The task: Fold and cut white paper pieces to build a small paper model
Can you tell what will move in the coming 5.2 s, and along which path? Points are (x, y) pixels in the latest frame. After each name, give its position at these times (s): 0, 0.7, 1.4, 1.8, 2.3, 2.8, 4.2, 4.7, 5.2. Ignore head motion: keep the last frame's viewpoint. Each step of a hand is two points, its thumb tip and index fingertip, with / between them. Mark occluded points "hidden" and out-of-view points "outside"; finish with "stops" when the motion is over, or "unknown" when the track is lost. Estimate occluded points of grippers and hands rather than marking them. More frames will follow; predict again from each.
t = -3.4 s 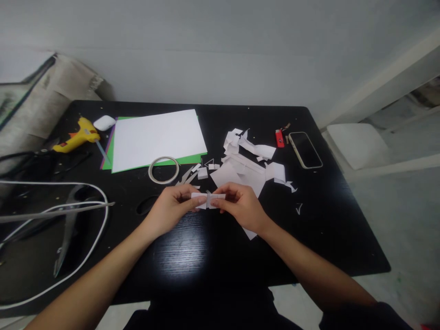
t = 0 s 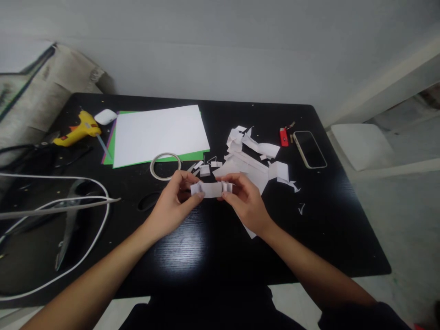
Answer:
left hand: (203, 192)/(198, 182) (204, 190)/(198, 181) (198, 198)/(209, 189) (203, 201)/(207, 196) (207, 200)/(208, 198) (204, 200)/(208, 199) (206, 201)/(206, 195) (205, 199)/(203, 183) (207, 199)/(200, 180)
right hand: (222, 193)/(222, 181) (222, 192)/(220, 184) (217, 195)/(216, 185) (216, 196)/(214, 187) (215, 199)/(213, 189) (216, 198)/(213, 188) (216, 204)/(216, 185) (216, 201)/(216, 181) (218, 199)/(218, 181)

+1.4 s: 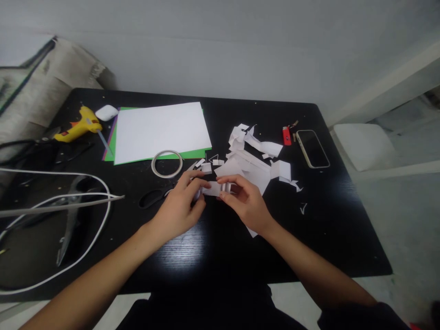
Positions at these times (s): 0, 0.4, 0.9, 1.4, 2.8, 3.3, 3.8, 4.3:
left hand: (200, 196)/(211, 187) (204, 199)/(209, 195) (209, 198)/(210, 196) (206, 198)/(210, 197) (207, 199)/(207, 193) (206, 197)/(204, 181) (209, 197)/(202, 178) (211, 200)/(204, 173)
right hand: (220, 193)/(218, 184) (218, 194)/(216, 185) (217, 197)/(215, 187) (218, 197)/(215, 187) (217, 202)/(218, 183) (218, 200)/(218, 180) (220, 198)/(221, 179) (213, 209)/(217, 186)

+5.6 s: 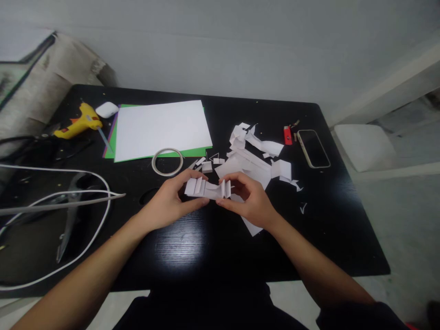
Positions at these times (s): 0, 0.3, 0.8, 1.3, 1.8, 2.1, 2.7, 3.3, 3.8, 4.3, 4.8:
right hand: (216, 202)/(220, 184) (218, 200)/(221, 182) (222, 198)/(217, 176) (224, 201)/(220, 200) (226, 201)/(216, 197) (226, 200)/(214, 193) (224, 187)/(219, 188) (223, 193)/(217, 185) (219, 199)/(222, 174) (232, 181)/(221, 174) (216, 197)/(219, 181)

